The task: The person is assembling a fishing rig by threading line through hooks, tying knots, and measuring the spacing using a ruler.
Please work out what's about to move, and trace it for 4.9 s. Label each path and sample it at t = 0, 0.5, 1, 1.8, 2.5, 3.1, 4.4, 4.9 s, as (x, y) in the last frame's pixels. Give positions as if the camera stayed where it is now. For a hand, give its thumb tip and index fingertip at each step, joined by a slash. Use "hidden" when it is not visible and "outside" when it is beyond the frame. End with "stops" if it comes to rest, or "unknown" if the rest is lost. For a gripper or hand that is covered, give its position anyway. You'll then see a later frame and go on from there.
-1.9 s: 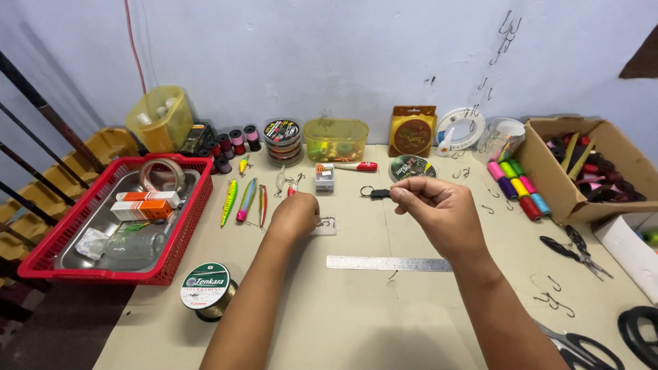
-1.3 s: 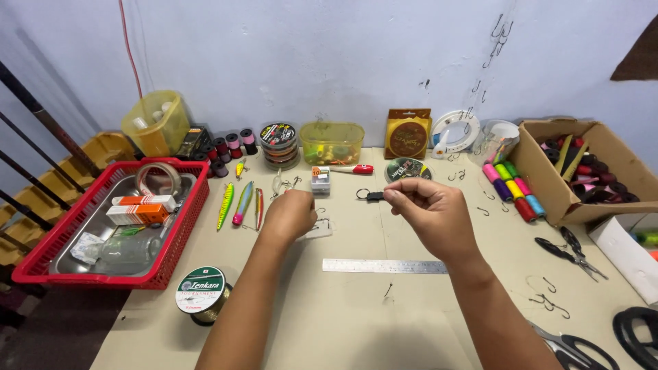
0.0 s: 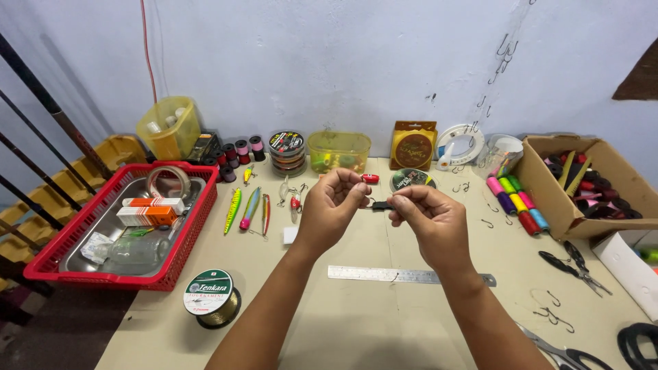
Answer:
small dark fishing hook: (369, 196) (391, 204) (394, 206) (394, 199) (390, 202) stops
left hand: (364, 186)/(362, 182) (387, 203)/(391, 197) (387, 203)/(389, 197) (388, 201)/(391, 197) (387, 198)/(388, 200) (381, 199)/(382, 200) (387, 208)/(387, 204) (386, 209)/(389, 205)
right hand: (398, 199)/(395, 196) (403, 201)/(402, 201) (407, 200)/(406, 201) (401, 202)/(400, 196) (394, 203)/(395, 199) (398, 203)/(398, 199) (413, 197)/(409, 191) (406, 198)/(404, 191)

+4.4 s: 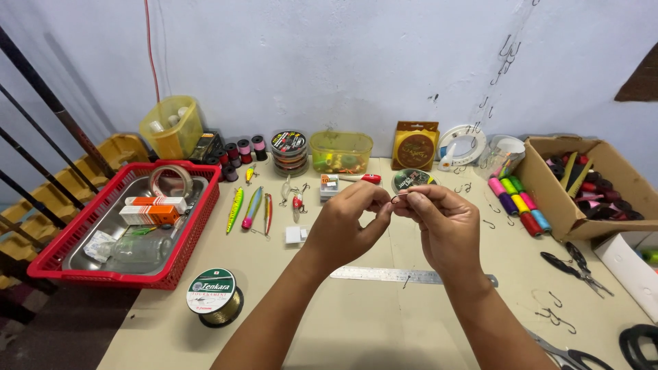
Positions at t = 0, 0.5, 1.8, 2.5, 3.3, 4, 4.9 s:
small dark fishing hook: (394, 200) (393, 201) (382, 192) (373, 188) (372, 189) (400, 196) (392, 203)
left hand: (390, 208)/(391, 203) (390, 208)/(392, 204) (378, 192)/(381, 187) (368, 184)/(371, 183) (370, 189)/(374, 184) (398, 196)/(401, 175) (393, 201)/(394, 202)
right hand: (416, 197)/(412, 190) (409, 197)/(407, 191) (407, 196)/(405, 196) (401, 205)/(396, 204) (406, 207)/(399, 195) (402, 199)/(399, 195) (398, 205)/(395, 200)

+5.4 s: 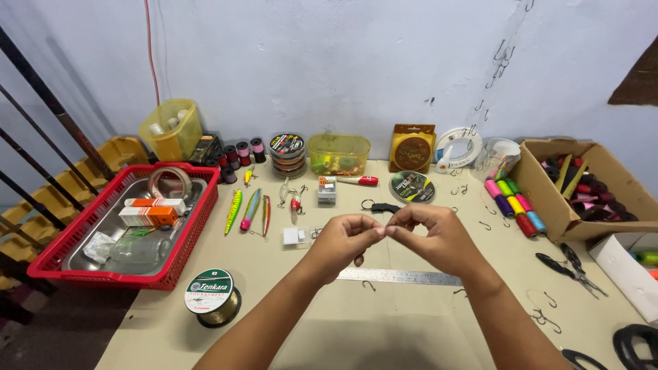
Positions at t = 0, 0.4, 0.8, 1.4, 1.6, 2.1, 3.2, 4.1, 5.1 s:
clear fishing line with tied hooks: (387, 253) (358, 267) (345, 271) (344, 272) (345, 273) (345, 273) (387, 213) (384, 225) (386, 236)
small dark fishing hook: (388, 229) (370, 264) (361, 270) (360, 271) (360, 271) (361, 271) (410, 192) hidden hidden
left hand: (384, 232)/(384, 234) (346, 265)/(347, 273) (322, 266)/(326, 270) (319, 270)/(323, 273) (320, 270)/(322, 273) (321, 270)/(324, 271) (371, 203)/(376, 202) (364, 211)/(370, 209) (367, 214)/(372, 212)
right hand: (388, 231)/(386, 227) (374, 263)/(375, 266) (365, 272)/(364, 273) (365, 271)/(363, 274) (365, 271)/(363, 274) (366, 271)/(364, 275) (433, 190)/(432, 189) (411, 199)/(407, 195) (382, 227)/(374, 226)

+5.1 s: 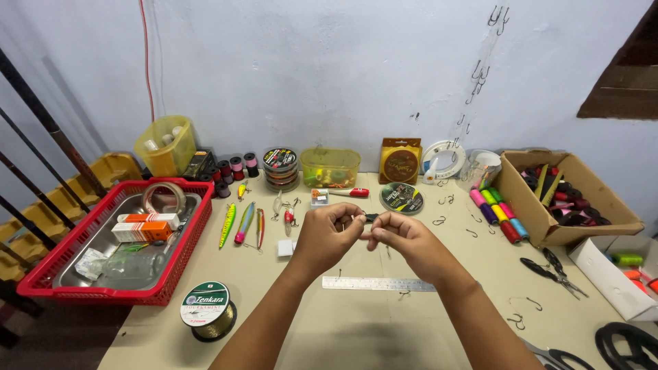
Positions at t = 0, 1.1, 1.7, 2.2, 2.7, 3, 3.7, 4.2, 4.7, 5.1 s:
clear fishing line with tied hooks: (377, 241) (377, 245) (379, 253) (379, 253) (371, 245) (378, 253) (379, 248) (378, 250) stops
left hand: (359, 220)/(364, 218) (366, 221)/(369, 220) (371, 230)/(375, 228) (372, 229)/(373, 228) (358, 212)/(361, 212) (375, 222)/(376, 220) (370, 214)/(375, 216) (369, 214)/(372, 215) (370, 224)/(374, 221) (369, 231)/(373, 228)
right hand: (374, 232)/(367, 232) (378, 225)/(373, 228) (381, 232)/(376, 237) (381, 233)/(377, 233) (373, 229)/(367, 231) (381, 215)/(367, 218) (389, 215)/(372, 219) (386, 219)/(373, 226) (380, 222)/(370, 217) (377, 232)/(372, 228)

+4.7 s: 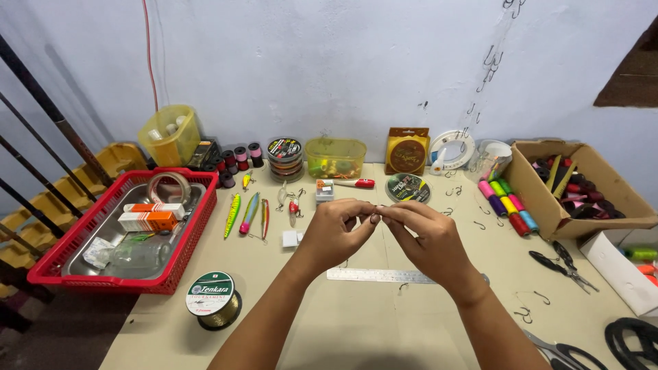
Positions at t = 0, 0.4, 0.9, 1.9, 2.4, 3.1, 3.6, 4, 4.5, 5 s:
clear fishing line with tied hooks: (382, 245) (382, 247) (384, 243) (384, 244) (385, 250) (385, 252) (386, 246) (386, 245) (385, 253) (385, 258)
small dark fishing hook: (379, 208) (384, 210) (389, 213) (385, 213) hidden hidden (389, 211) (384, 213) (387, 216) (390, 218)
left hand: (377, 217)/(380, 213) (375, 223)/(380, 221) (378, 212)/(380, 214) (374, 217)/(378, 212) (376, 232)/(377, 231) (376, 235)/(377, 235) (380, 221)/(383, 220) (376, 217)/(378, 214) (376, 235)/(376, 232) (377, 245)/(376, 245)
right hand: (387, 215)/(376, 209) (384, 225)/(379, 221) (409, 211)/(402, 204) (396, 221)/(388, 206) (390, 234)/(374, 226) (387, 233)/(385, 224) (393, 218)/(393, 207) (390, 226)/(389, 211) (385, 238)/(375, 227) (385, 244)/(375, 240)

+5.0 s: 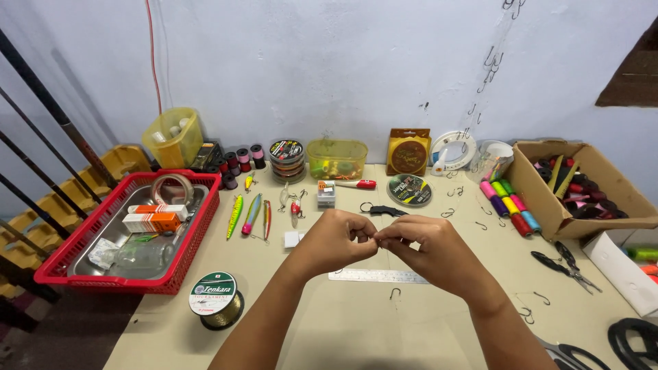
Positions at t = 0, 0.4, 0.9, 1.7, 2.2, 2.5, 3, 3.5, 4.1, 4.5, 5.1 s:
clear fishing line with tied hooks: (386, 257) (386, 247) (384, 239) (393, 225) (398, 220) (398, 221) (391, 226) (399, 235) (404, 235) (396, 234) (364, 227)
small dark fishing hook: (390, 217) (393, 219) (400, 206) (422, 205) (432, 195) (435, 189) (452, 184) (484, 186) (457, 202) (397, 203) (359, 185)
left hand: (378, 244)/(377, 244) (373, 233)/(375, 232) (370, 212)/(372, 210) (375, 206)/(369, 231) (373, 215)/(361, 238) (370, 210)/(358, 234) (377, 215)/(372, 222) (394, 224)/(396, 221) (371, 237)/(374, 237) (394, 212)/(395, 190) (352, 189)/(357, 177)
right hand: (385, 243)/(375, 239) (402, 227)/(398, 221) (417, 203)/(412, 200) (433, 199)/(431, 199) (441, 190)/(439, 196) (440, 189)/(437, 193) (463, 183)/(464, 181) (496, 184)/(494, 181) (467, 200)/(466, 198) (402, 205)/(401, 204) (368, 193)/(364, 176)

